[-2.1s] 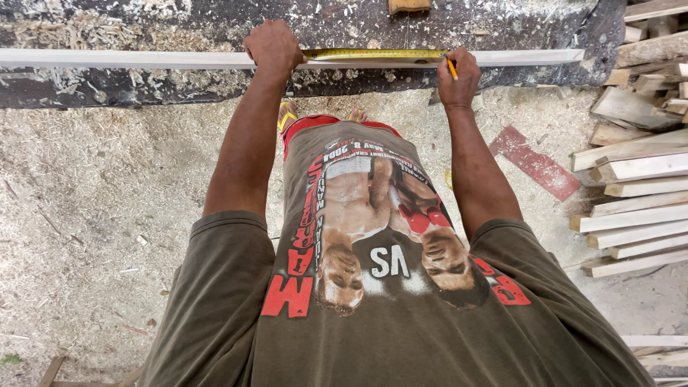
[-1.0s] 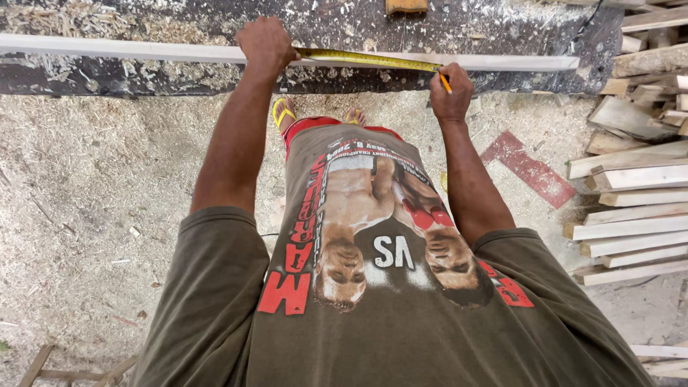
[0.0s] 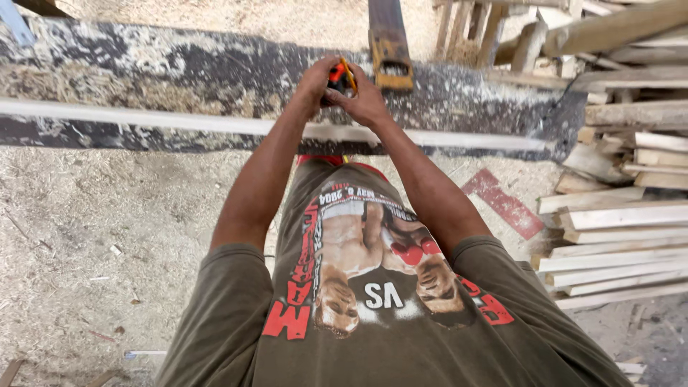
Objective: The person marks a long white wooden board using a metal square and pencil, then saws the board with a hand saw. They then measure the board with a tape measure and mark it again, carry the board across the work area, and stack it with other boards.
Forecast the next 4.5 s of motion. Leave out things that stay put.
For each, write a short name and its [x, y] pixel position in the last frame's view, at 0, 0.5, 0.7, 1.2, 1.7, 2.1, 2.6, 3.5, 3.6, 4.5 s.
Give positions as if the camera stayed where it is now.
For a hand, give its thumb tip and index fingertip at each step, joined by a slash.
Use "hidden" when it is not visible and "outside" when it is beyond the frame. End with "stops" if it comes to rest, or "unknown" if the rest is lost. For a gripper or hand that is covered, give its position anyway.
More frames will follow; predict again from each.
long white wooden board: [263, 127] [263, 127] [263, 127] [263, 127] [239, 138] [200, 137] [132, 124] [175, 263] [174, 281] outside
teal and black tape measure: [339, 78] outside outside outside stops
orange pencil: [349, 75] outside outside outside outside outside outside outside outside hidden
left hand: [338, 54]/[346, 66] outside outside [295, 31]/[286, 28] [277, 98]/[272, 97] [243, 118]/[239, 117] [186, 108]/[190, 116] [182, 208]/[201, 195] [180, 225]/[195, 211] [156, 345]/[170, 332]
right hand: [319, 90]/[345, 52] outside outside [312, 69]/[321, 38] [309, 147]/[293, 121] [264, 132]/[250, 101] [267, 115]/[263, 102] [264, 218]/[272, 192] [253, 230]/[265, 201] [184, 314]/[186, 284]

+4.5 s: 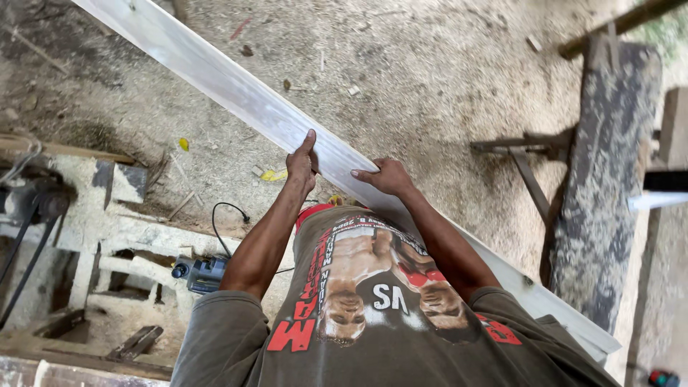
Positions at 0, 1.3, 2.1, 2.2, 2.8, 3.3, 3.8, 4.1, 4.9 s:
long white wooden board: [312, 145] [238, 24] outside outside outside outside outside outside outside
left hand: [312, 130]/[314, 139] [220, 5]/[224, 11] outside outside outside outside outside outside outside
right hand: [354, 177]/[371, 173] [298, 32]/outside outside outside outside outside outside outside outside

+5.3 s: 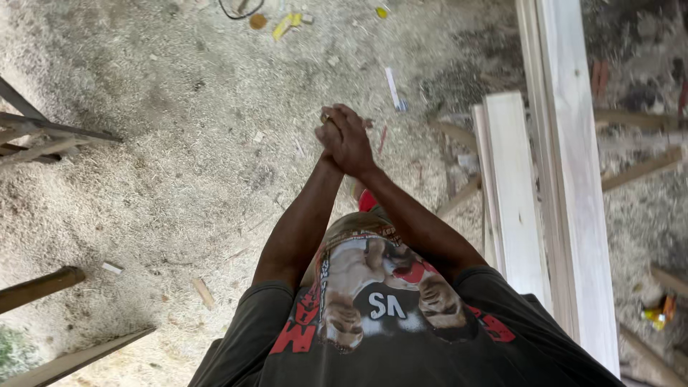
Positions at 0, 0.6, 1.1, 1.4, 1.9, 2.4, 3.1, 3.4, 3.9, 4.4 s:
left hand: [333, 112]/[346, 89] [240, 41]/outside outside outside outside outside outside outside outside outside
right hand: [316, 135]/[322, 110] [242, 63]/[242, 22] outside outside outside outside outside outside outside outside

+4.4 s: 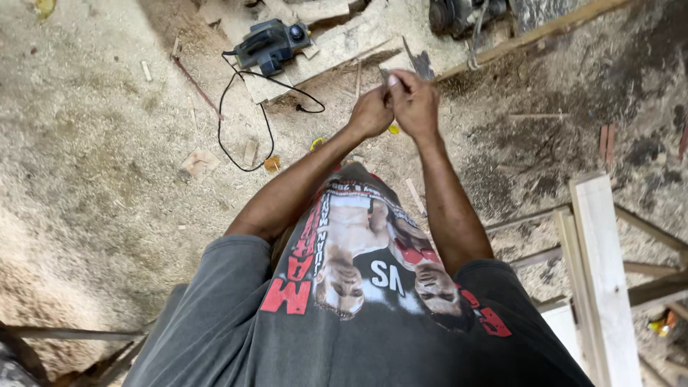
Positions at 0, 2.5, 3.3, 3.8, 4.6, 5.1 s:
white wooden board with a dark streak: [562, 333] [562, 333] [562, 333] outside [510, 314] [453, 237]
left hand: [393, 101]/[389, 98] outside [499, 283]/[501, 277] [481, 327]/[526, 321] [460, 249]/[494, 243] [451, 268]/[437, 236]

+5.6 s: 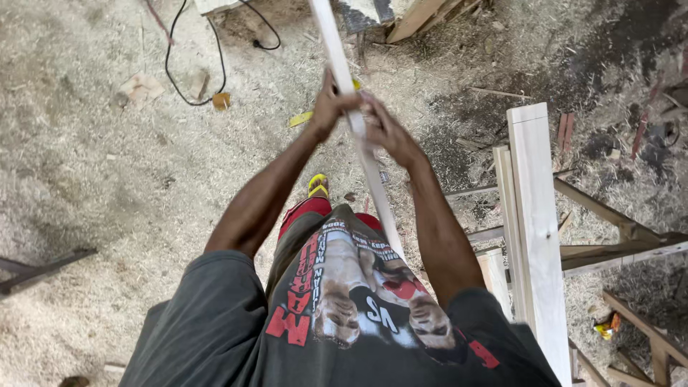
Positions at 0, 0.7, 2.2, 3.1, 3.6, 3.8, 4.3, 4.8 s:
white wooden board with a dark streak: [349, 97] [365, 93] [325, 67] [320, 67] [315, 65] [317, 64] [322, 60] [311, 37]
left hand: [356, 86]/[346, 66] [355, 78]/[346, 66] [334, 74]/[330, 67] [324, 69]/[331, 68] [317, 70]/[328, 72] [316, 68]/[326, 73] [310, 35]/[324, 41] [283, 11]/outside
right hand: [359, 140]/[371, 93] [361, 136]/[351, 119] [353, 166]/[360, 93] [346, 163]/[351, 90] [339, 164]/[347, 90] [337, 166]/[345, 89] [339, 149]/[346, 58] [328, 124]/[338, 8]

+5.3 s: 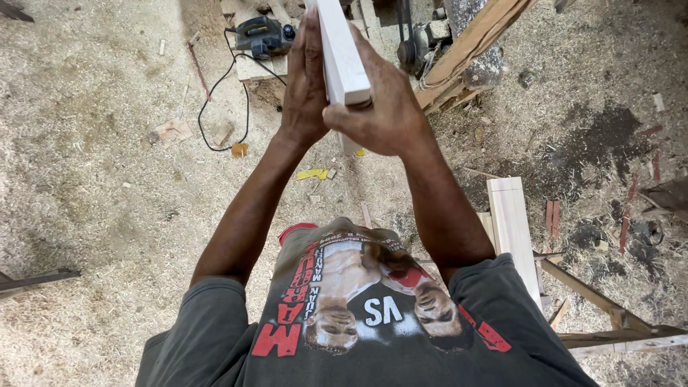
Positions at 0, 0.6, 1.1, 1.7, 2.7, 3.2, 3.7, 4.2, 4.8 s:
white wooden board with a dark streak: [339, 43] outside outside outside [329, 80] [326, 112] [334, 116] [336, 123] [334, 145]

